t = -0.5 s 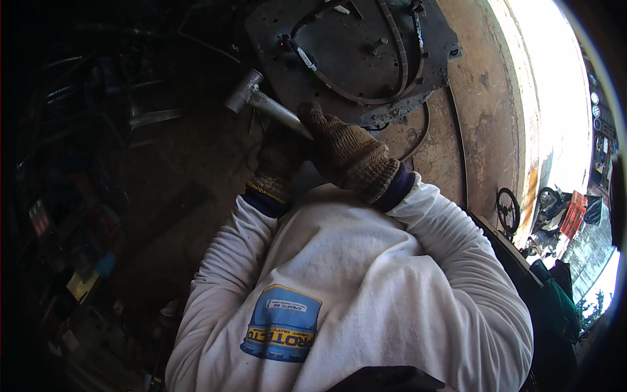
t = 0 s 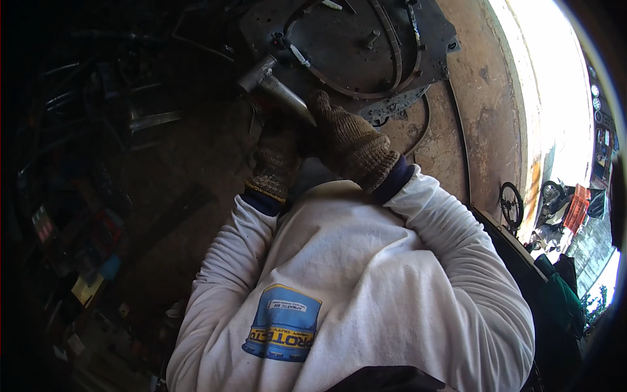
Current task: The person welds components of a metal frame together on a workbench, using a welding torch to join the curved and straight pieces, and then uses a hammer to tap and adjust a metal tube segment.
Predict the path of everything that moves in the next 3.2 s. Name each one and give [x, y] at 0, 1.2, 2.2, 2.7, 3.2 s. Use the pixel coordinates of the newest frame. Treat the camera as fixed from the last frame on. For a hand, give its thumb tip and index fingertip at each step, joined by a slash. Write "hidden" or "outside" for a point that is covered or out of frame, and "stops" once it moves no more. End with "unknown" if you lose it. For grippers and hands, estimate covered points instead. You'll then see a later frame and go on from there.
metal hammer with tubular handle: [279, 91] [269, 95] [287, 73] [282, 80] [268, 91]
left hand: [308, 144]/[302, 120] [300, 137]/[295, 113] [305, 133]/[300, 109] [300, 126]/[298, 108] [292, 133]/[288, 114]

